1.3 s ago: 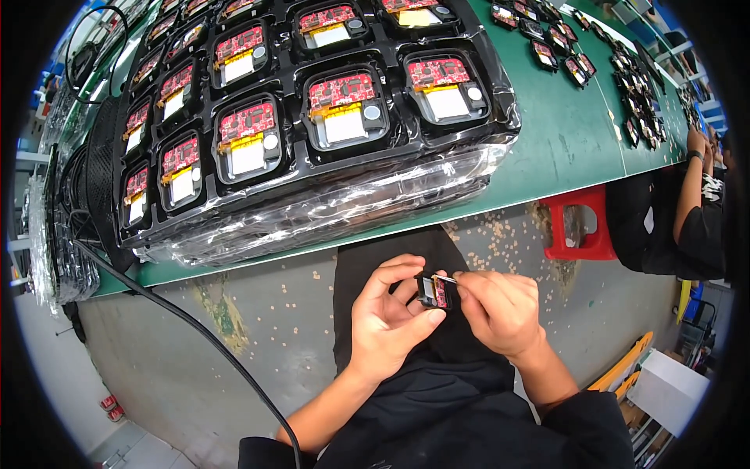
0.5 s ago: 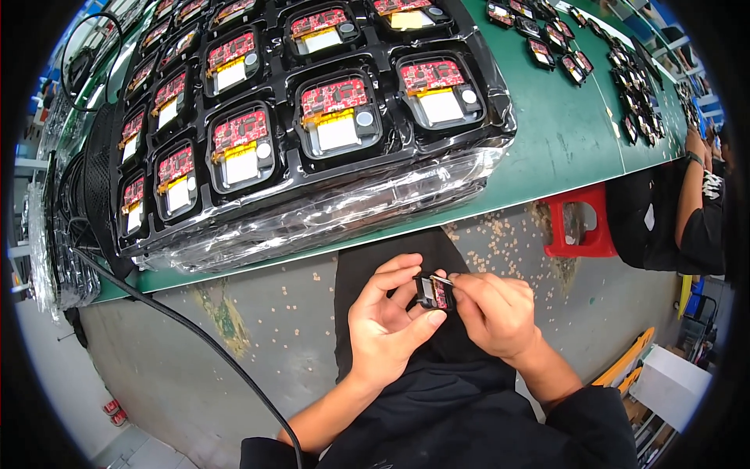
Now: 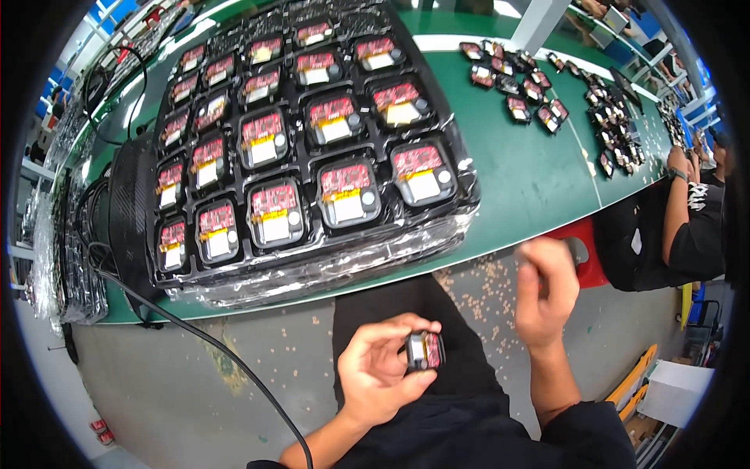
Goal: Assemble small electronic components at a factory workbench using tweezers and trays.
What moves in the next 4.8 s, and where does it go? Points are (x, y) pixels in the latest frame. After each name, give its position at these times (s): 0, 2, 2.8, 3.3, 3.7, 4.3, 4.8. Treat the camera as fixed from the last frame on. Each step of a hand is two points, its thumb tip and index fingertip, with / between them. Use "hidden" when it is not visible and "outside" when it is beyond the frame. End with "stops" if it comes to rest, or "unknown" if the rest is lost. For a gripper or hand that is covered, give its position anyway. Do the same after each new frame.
metal tweezers: hidden (517, 169) (482, 373) (435, 321) (442, 323) (431, 322) (427, 325)
black module with red circuit board: (425, 351) (228, 40) stops
black module with red circuit board: (517, 109) (521, 150) (433, 359) (413, 331) (428, 337) (411, 336) (412, 335)
left hand: (432, 378)/(405, 330) (262, 119)/(268, 59) (395, 342)/(448, 341) (418, 349)/(402, 300) (438, 359)/(419, 309) (426, 356)/(406, 310) (428, 356)/(407, 310)
right hand: (513, 263)/(518, 245) (511, 166)/(528, 161) (444, 370)/(437, 333) (449, 327)/(451, 314) (453, 325)/(454, 315) (443, 328)/(442, 316) (439, 328)/(438, 319)

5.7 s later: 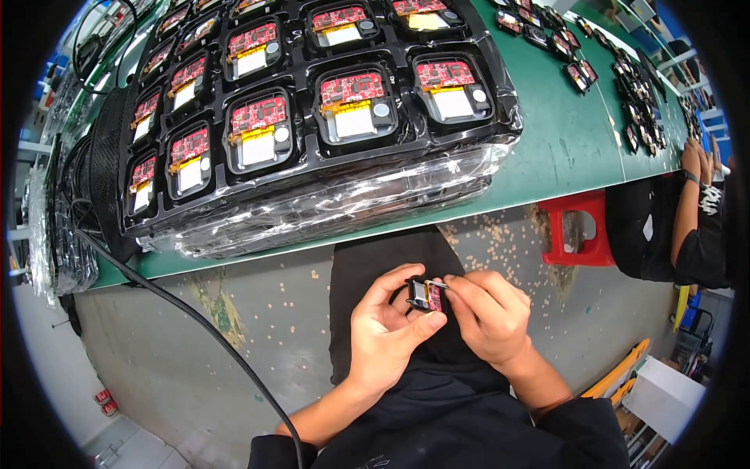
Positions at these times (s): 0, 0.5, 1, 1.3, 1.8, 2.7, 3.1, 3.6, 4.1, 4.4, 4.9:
black module with red circuit board: (427, 295) (431, 296) (434, 293) (396, 364) outside outside stops
black module with red circuit board: (577, 77) (577, 77) (577, 77) (577, 77) (570, 95) (563, 112) (504, 249) (422, 320) (400, 288) (409, 293) (411, 292)
left hand: (442, 318)/(420, 269) (448, 323)/(424, 269) (450, 320)/(427, 264) (433, 400)/(389, 345) outside (435, 315)/(463, 308) (431, 295)/(436, 268) (434, 321)/(407, 293) (417, 317)/(385, 258) (426, 322)/(397, 264) (426, 319)/(398, 263)
right hand: (452, 291)/(451, 280) (461, 291)/(456, 276) (461, 291)/(461, 276) (546, 172)/(553, 152) (564, 112)/(578, 109) (553, 124)/(572, 103) (489, 284)/(504, 219) (429, 334)/(418, 289) (442, 293)/(448, 270) (445, 286)/(449, 271) (447, 287)/(454, 270)

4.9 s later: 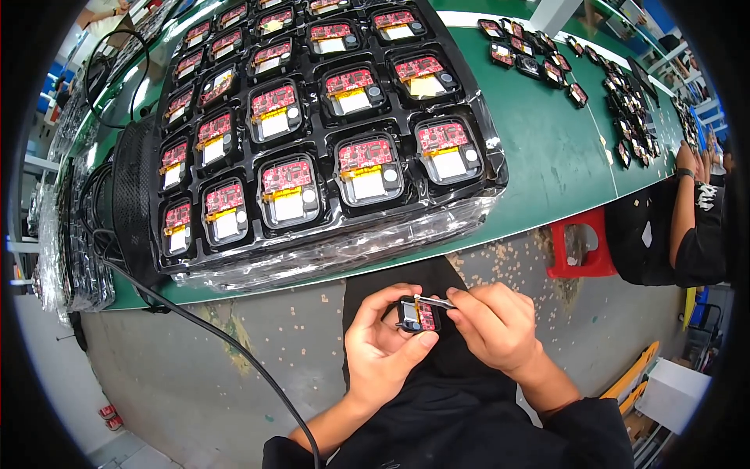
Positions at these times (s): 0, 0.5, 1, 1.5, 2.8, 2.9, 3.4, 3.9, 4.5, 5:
metal tweezers: (438, 303) (441, 305) (445, 303) (442, 302) hidden hidden hidden (569, 125) (568, 120) hidden
black module with red circuit board: (418, 315) (421, 317) (425, 315) (423, 314) (363, 46) outside outside stops
black module with red circuit board: (578, 95) (578, 95) (578, 95) (578, 95) (575, 109) (573, 120) (571, 118) (573, 122) (572, 119) (555, 188)
left hand: (433, 339)/(406, 290) (435, 339)/(411, 292) (437, 338)/(415, 292) (436, 336)/(412, 291) (370, 89)/(346, 8) (325, 7)/outside outside (345, 25)/outside (400, 202)/(362, 86) (473, 363)/(465, 304)
right hand: (451, 310)/(456, 294) (451, 308)/(453, 301) (457, 307)/(458, 301) (452, 307)/(457, 292) (558, 116)/(575, 108) (561, 127)/(577, 125) (560, 124)/(576, 123) (562, 126)/(577, 127) (562, 125)/(577, 126) (538, 210)/(562, 188)

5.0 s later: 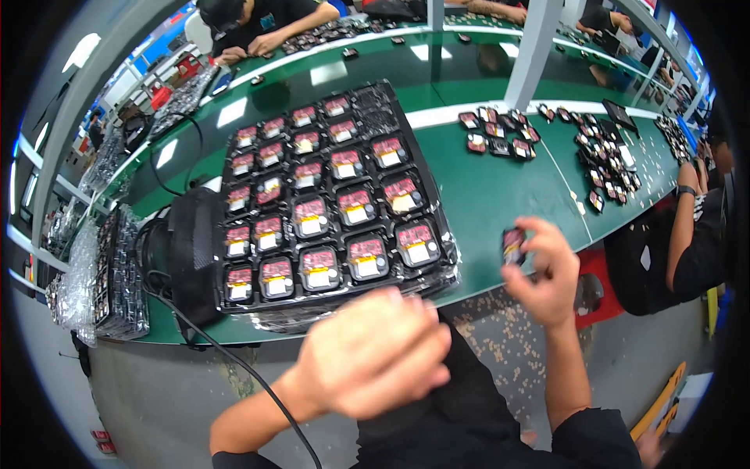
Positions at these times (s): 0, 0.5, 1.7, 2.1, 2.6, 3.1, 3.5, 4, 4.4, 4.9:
black module with red circuit board: (513, 246) (436, 341) (406, 348) (405, 349) (406, 347) (408, 349) stops
left hand: (442, 369)/(431, 326) (432, 368)/(423, 350) (411, 373)/(406, 339) (413, 374)/(405, 340) (409, 369)/(402, 339) (416, 374)/(405, 342) (419, 373)/(406, 342) stops
right hand: (509, 266)/(525, 245) (435, 378)/(451, 349) (436, 357)/(437, 349) (434, 358)/(435, 351) (433, 358)/(435, 350) (434, 357)/(437, 350) (440, 355)/(438, 350) (437, 361)/(439, 353) stops

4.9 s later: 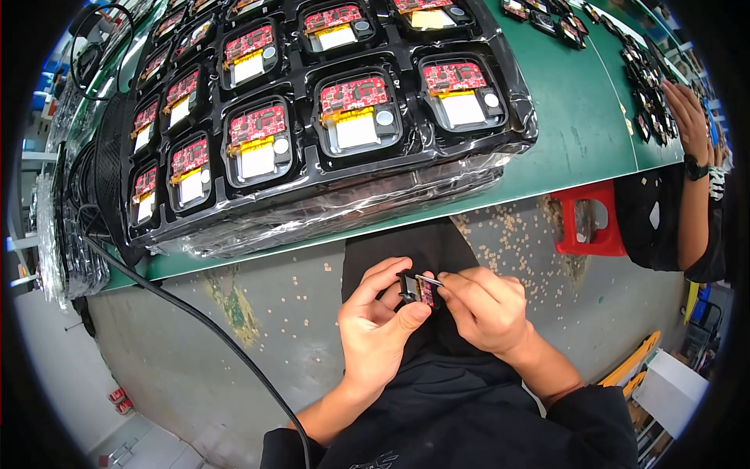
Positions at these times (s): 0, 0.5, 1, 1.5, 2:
metal tweezers: (430, 280) (431, 280) (436, 283) (517, 160) (560, 69)
black module with red circuit board: (417, 291) (417, 290) (423, 295) (414, 326) (409, 404)
left hand: (429, 311)/(408, 263) (426, 311)/(406, 262) (431, 316)/(413, 263) (419, 369)/(401, 292) (412, 404)/(431, 390)
right hand: (443, 288)/(446, 277) (443, 286)/(448, 275) (447, 288)/(452, 279) (511, 248)/(521, 235) (552, 70)/(574, 36)

